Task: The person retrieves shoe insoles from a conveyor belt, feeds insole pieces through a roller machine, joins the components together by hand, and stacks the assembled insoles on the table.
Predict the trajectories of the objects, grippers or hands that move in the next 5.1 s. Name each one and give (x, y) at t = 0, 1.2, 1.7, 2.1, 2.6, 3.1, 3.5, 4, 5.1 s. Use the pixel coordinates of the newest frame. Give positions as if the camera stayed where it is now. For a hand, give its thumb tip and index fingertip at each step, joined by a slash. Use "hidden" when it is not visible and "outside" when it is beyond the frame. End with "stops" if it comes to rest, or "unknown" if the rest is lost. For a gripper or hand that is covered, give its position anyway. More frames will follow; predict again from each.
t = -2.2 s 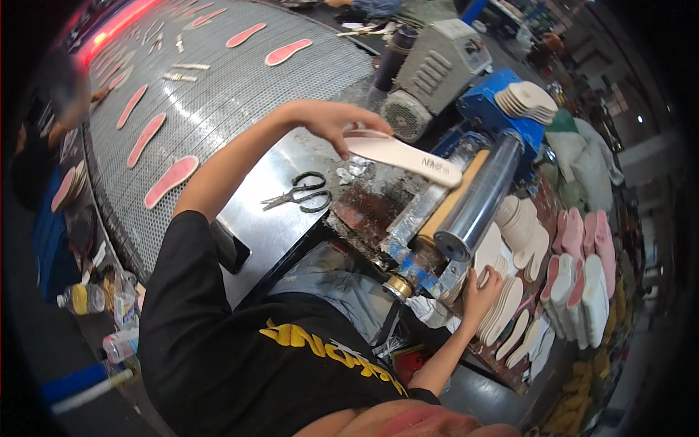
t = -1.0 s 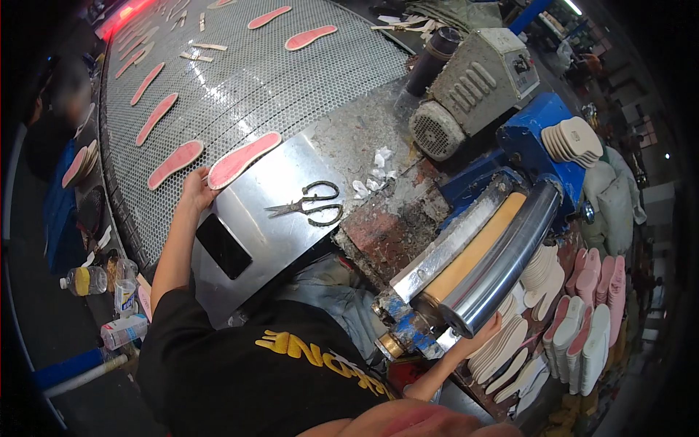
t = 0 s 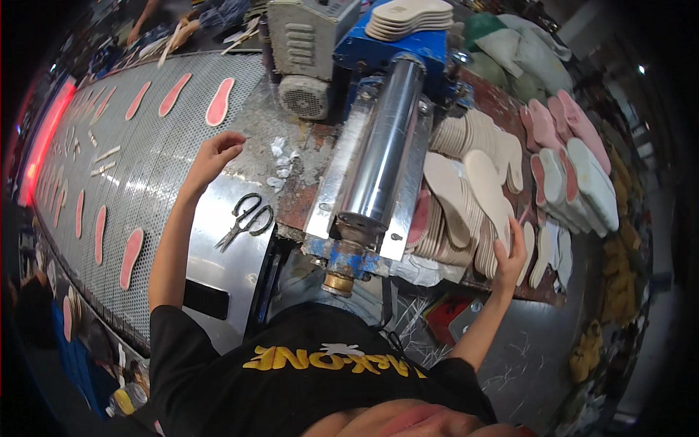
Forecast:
pink and cream insole: (488, 194) (233, 250) (156, 278) (159, 256) (174, 259) (161, 256) (138, 249) stops
pink and cream insole: hidden hidden hidden hidden (417, 8) (404, 10) (506, 170) (393, 164) (196, 179)
left hand: (241, 148)/(244, 141) (258, 234)/(263, 215) (169, 265)/(178, 259) (152, 246)/(147, 243) (168, 262)/(164, 255) (181, 234)/(178, 224) (243, 204)/(247, 193) (324, 170)/(363, 108) (166, 181)/(173, 187)
right hand: (494, 239)/(508, 218) (440, 215)/(453, 193) (444, 212)/(457, 192) (443, 216)/(456, 194) (432, 29)/(453, 16) (392, 10)/(422, 8) (555, 191)/(549, 173) (473, 196)/(465, 175) (445, 214)/(455, 195)

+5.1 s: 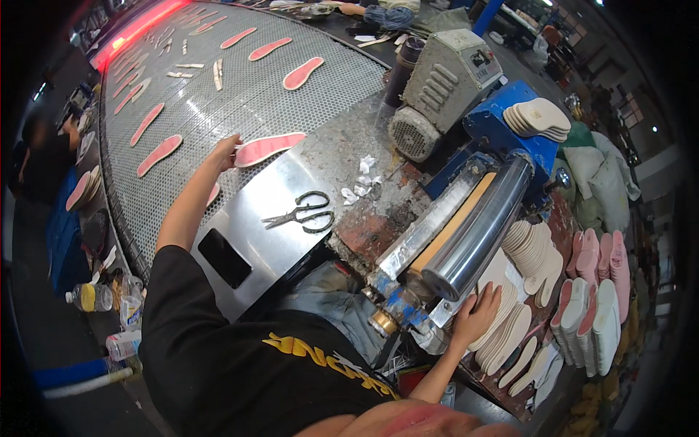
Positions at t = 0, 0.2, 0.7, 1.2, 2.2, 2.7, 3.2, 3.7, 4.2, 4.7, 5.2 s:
pink and cream insole: (269, 149) (304, 128) (317, 123) (348, 101) (322, 92) stops
pink and cream insole: hidden hidden hidden hidden (514, 282) (496, 261) (351, 183) (303, 210) stops
left hand: (239, 134)/(242, 143) (279, 118)/(281, 121) (293, 133)/(292, 135) (318, 102)/(318, 105) (219, 154)/(221, 145) (408, 217)/(454, 167) (333, 197)/(349, 175) (294, 201)/(312, 197) (296, 204)/(313, 197) stops
right hand: (477, 296)/(492, 283) (475, 299)/(492, 285) (474, 298)/(491, 284) (475, 301)/(493, 289) (506, 316)/(530, 303) (513, 284)/(526, 270) (475, 274)/(493, 264) (478, 277)/(496, 262) (481, 278)/(496, 262) stops

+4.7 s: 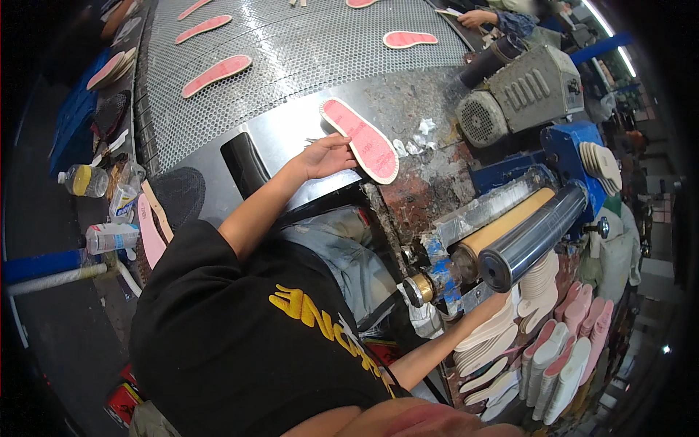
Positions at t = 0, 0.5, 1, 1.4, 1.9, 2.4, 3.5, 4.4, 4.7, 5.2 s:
pink and cream insole: (360, 140) (360, 138) (351, 141) (363, 139) (355, 138) (355, 133) (237, 100) (234, 110) stops
pink and cream insole: hidden hidden hidden hidden hidden hidden (606, 168) (564, 275) (517, 244) (469, 149)
left hand: (347, 136)/(366, 135) (350, 138)/(367, 136) (348, 139)/(363, 137) (339, 133)/(357, 136) (330, 129)/(347, 124) (336, 142)/(348, 128) (234, 90)/(235, 86) (361, 112)/(376, 98) (489, 193)/(531, 171) (425, 124)/(488, 122)
right hand: (491, 280)/(508, 274) (494, 281)/(509, 273) (494, 281)/(509, 272) (475, 412)/(471, 414) outside outside (616, 198)/(616, 201) (575, 336)/(581, 319) (543, 306)/(546, 288) (513, 294)/(514, 276)

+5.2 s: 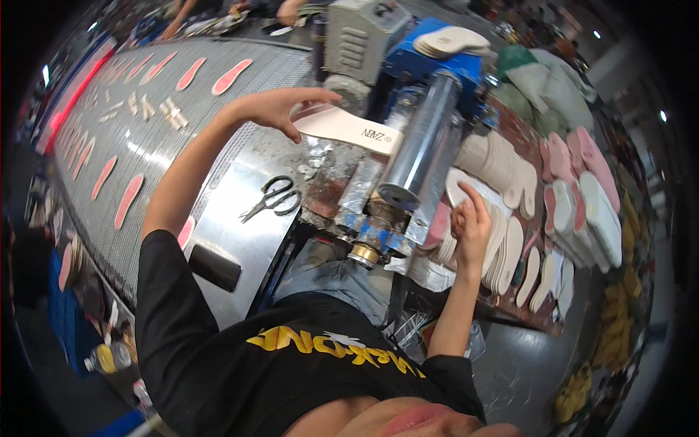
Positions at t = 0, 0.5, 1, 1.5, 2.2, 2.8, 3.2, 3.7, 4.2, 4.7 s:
pink and cream insole: (347, 128) (242, 163) (266, 75) stops
pink and cream insole: (465, 213) (465, 213) (465, 213) (462, 209) (475, 191) (350, 129) (311, 150) (305, 161) (282, 172) (281, 179)
left hand: (299, 141)/(339, 98) (209, 163)/(232, 165) (232, 108)/(239, 117) (254, 134)/(251, 152) (335, 123)/(341, 102) (309, 145)/(341, 99) (302, 175)/(312, 146) (304, 190)/(304, 155) (277, 188)/(281, 166) (274, 188)/(280, 174)
right hand: (468, 198)/(460, 185) (461, 219)/(452, 215) (477, 246)/(473, 237) (460, 248)/(481, 242) (508, 230)/(517, 210) (453, 219)/(454, 195) (443, 219)/(454, 204) (445, 224)/(451, 202) (454, 223)/(462, 207) (457, 219)/(464, 204)

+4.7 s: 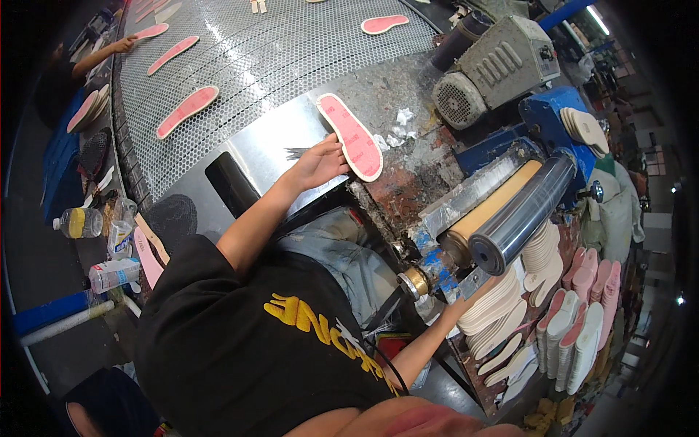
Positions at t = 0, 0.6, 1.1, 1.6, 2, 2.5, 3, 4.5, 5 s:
pink and cream insole: (349, 137) (352, 138) (354, 139) (355, 138) (355, 139) (329, 107) (198, 134) hidden hidden
pink and cream insole: hidden hidden hidden hidden hidden hidden hidden (575, 226) (501, 204)
left hand: (340, 143)/(353, 131) (342, 143)/(357, 132) (341, 142)/(357, 133) (344, 143)/(358, 132) (344, 142)/(358, 133) (312, 109)/(334, 105) (200, 129)/(215, 131) (351, 96)/(364, 79) (473, 173)/(524, 162)
right hand: (484, 275)/(496, 265) (481, 274)/(494, 264) (484, 271)/(499, 259) (482, 278)/(493, 267) (481, 273)/(495, 263) (468, 273)/(496, 265) (465, 267)/(495, 264) (614, 279)/(614, 271) (534, 268)/(527, 255)

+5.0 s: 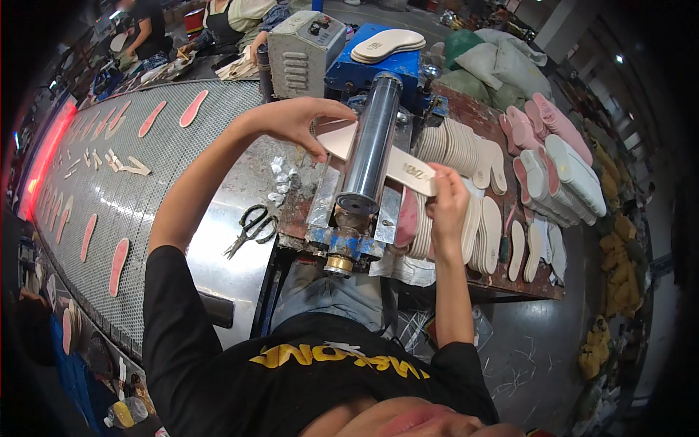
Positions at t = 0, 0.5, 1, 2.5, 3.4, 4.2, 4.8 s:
pink and cream insole: (380, 157) (262, 156) (219, 185) (226, 108) stops
pink and cream insole: hidden hidden (438, 207) (440, 212) (427, 217) (445, 234) (444, 167)
left hand: (325, 162)/(357, 117) (230, 180)/(251, 163) (191, 188)/(211, 187) (217, 177)/(222, 173) (221, 188)/(223, 184) (219, 178)/(220, 187) (302, 137)/(305, 131)
right hand: (441, 172)/(428, 169) (437, 206)/(429, 204) (438, 227)/(431, 229) (467, 229)/(477, 221) (439, 224)/(436, 202) (467, 207)/(467, 194) (497, 173)/(488, 166)

